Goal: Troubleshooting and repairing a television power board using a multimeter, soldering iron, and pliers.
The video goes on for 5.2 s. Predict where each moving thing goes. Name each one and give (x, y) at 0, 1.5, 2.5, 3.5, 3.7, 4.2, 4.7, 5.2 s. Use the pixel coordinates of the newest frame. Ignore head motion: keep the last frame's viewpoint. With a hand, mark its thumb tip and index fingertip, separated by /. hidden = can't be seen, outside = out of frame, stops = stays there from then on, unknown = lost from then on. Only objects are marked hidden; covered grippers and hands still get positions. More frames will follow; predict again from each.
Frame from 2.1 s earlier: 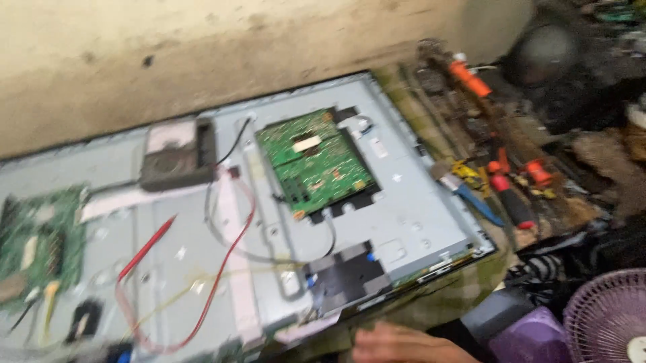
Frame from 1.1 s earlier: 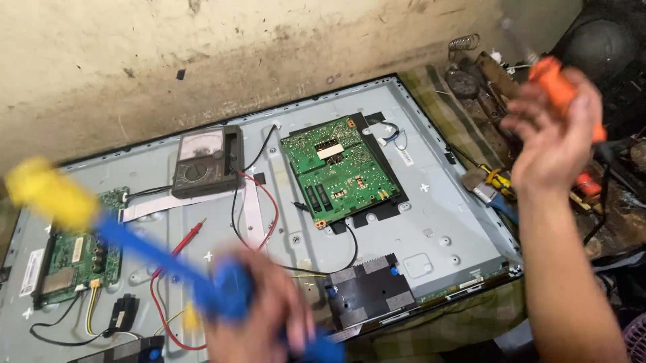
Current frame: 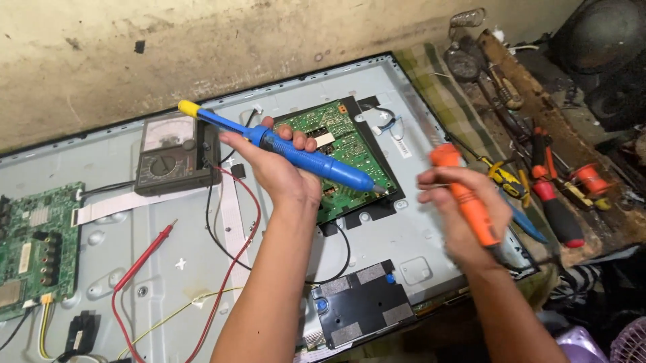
orange soldering iron: (451, 171) (456, 236) (444, 243) (426, 178) (424, 180) (492, 127) (554, 2) (507, 54)
blue desoldering pump with yellow cap: (288, 151) (260, 134) (271, 137) (330, 135) (343, 134) (446, 118) stops
left hand: (217, 136)/(266, 119) (233, 133)/(253, 110) (246, 135)/(264, 111) (302, 123)/(334, 119) (330, 133)/(297, 137) (300, 175)/(283, 153) (312, 189)/(301, 172) (341, 216)/(327, 185)
right hand: (437, 190)/(444, 169) (476, 245)/(471, 224) (458, 251)/(452, 232) (402, 201)/(408, 170) (405, 195)/(406, 168) (473, 139)/(477, 117) outside/(571, 1) (487, 131)/(476, 124)

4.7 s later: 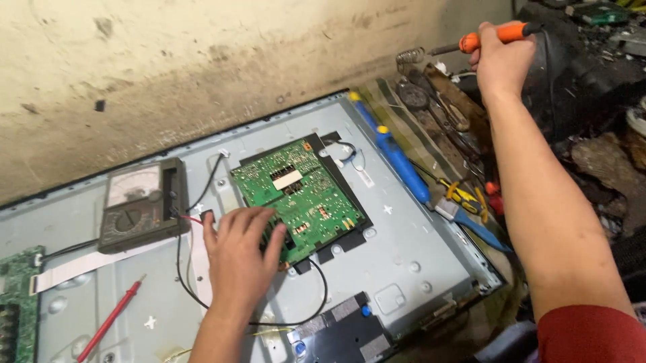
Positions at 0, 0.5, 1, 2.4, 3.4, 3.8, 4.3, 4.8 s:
orange soldering iron: (478, 39) (443, 80) stops
green power board: (297, 200) (292, 189) (291, 192) (281, 189) (282, 189) (284, 190) (278, 180) (278, 180)
blue-handled brush: (463, 220) (463, 220) (460, 214) (494, 216) (412, 242) (455, 203) (448, 201) (448, 201)
red multimeter probe: (110, 320) (110, 320) (110, 320) (110, 320) (110, 320) (110, 320) (110, 320) (126, 297)
left hand: (284, 227)/(273, 211) (316, 250)/(299, 220) (308, 236)/(305, 218) (292, 228)/(289, 219) (281, 228)/(277, 218) (277, 232)/(278, 216) (246, 224)/(242, 209) (120, 315)/(116, 310)
right hand: (486, 28)/(494, 35) (442, 153)/(433, 146) (468, 240)/(462, 226) (516, 235)/(523, 225) (435, 250)/(426, 241) (469, 225)/(467, 205) outside (302, 256)/(304, 239)

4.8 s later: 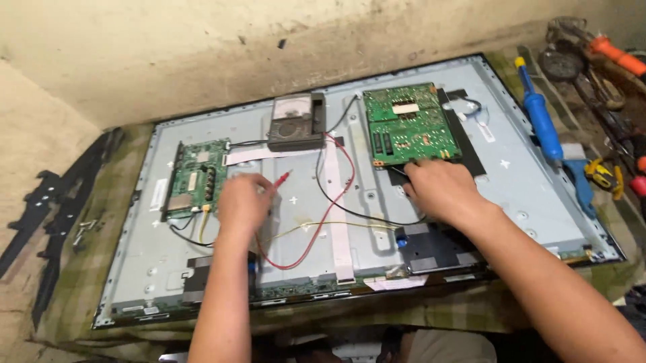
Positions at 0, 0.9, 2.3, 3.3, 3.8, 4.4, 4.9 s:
red multimeter probe: (275, 186) (348, 92) (341, 146) (374, 134) (365, 152) (368, 156) (405, 121)
black multimeter probe: (401, 172) (355, 82) (339, 133) (352, 126) (347, 132) (347, 136) (380, 94)
left hand: (273, 193)/(270, 189) (344, 104)/(340, 103) (289, 96)/(295, 93) (327, 97)/(333, 94) (349, 104)/(349, 99) (352, 105)/(350, 100) (347, 103)/(350, 104)
right hand: (410, 190)/(413, 178) (369, 98)/(363, 101) (352, 145)/(343, 134) (354, 129)/(372, 132) (342, 150)/(364, 148) (344, 155)/(368, 152) (374, 109)/(393, 123)

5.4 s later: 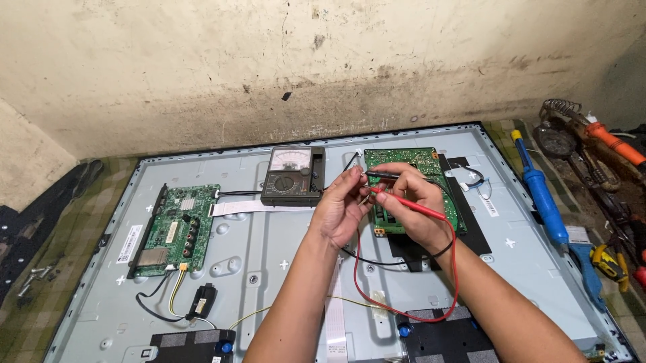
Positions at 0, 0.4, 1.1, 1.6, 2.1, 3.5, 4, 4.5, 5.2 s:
orange soldering iron: (603, 135) (603, 135) (603, 135) (603, 135) (603, 135) (603, 135) (603, 135) (603, 135) (615, 129)
red multimeter probe: (411, 204) (379, 228) (413, 203) (413, 203) (418, 204) (412, 207) (336, 297) (336, 297) hidden
black multimeter probe: (385, 174) (351, 211) (393, 171) (391, 171) (392, 171) (389, 174) (354, 289) (348, 318) hidden
tiny electronic component: (363, 175) (349, 170) (365, 177) (367, 179) (369, 181) hidden hidden hidden hidden
left hand: (356, 169)/(359, 169) (338, 164)/(343, 165) (358, 172)/(361, 172) (362, 173)/(364, 175) (363, 177)/(370, 176) (344, 170)/(345, 169) (317, 164)/(317, 166) (372, 178)/(369, 172) (386, 193)/(385, 185)
right hand: (377, 193)/(398, 207) (352, 229)/(374, 231) (382, 189)/(397, 202) (381, 189)/(397, 204) (383, 191)/(398, 205) (379, 193)/(388, 202) (384, 304)/(385, 289) (608, 253)/(608, 243) (643, 125)/(626, 133)

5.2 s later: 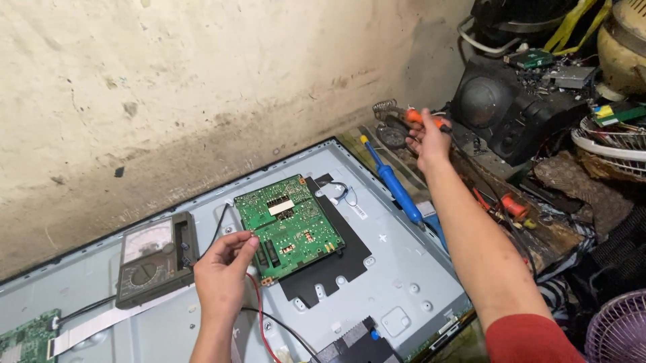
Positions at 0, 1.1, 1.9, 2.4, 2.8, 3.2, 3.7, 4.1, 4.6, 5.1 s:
orange soldering iron: (418, 118) (536, 268) (483, 185) (474, 188) (473, 189) (473, 189) (473, 189) (472, 190) stops
left hand: (253, 245)/(251, 236) (416, 208)/(413, 208) (407, 169)/(404, 168) stops
right hand: (432, 111)/(427, 118) (540, 288)/(542, 265) (488, 189)/(485, 178) (478, 194)/(476, 182) (476, 195)/(472, 184) (475, 194)/(473, 184) (475, 194)/(473, 184) (471, 195)/(471, 186) (470, 192)/(471, 183) (465, 191)/(467, 181)

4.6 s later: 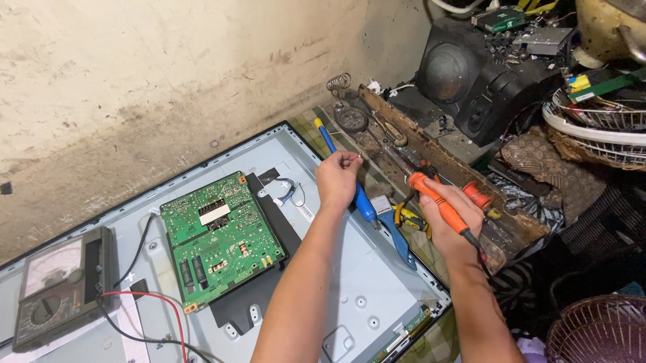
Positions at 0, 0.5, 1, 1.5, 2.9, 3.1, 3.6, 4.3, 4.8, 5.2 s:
orange soldering iron: (424, 189) (422, 187) (423, 194) (423, 196) (417, 186) (408, 190) (451, 176) (426, 196) (423, 167) (425, 138)
right hand: (422, 194)/(423, 184) (417, 193)/(419, 181) (421, 199)/(420, 190) (421, 203)/(419, 193) (414, 191)/(419, 177) (401, 201)/(406, 184) (432, 185)/(449, 171) (426, 200)/(428, 187) (407, 183)/(410, 167) (405, 147)/(408, 138)

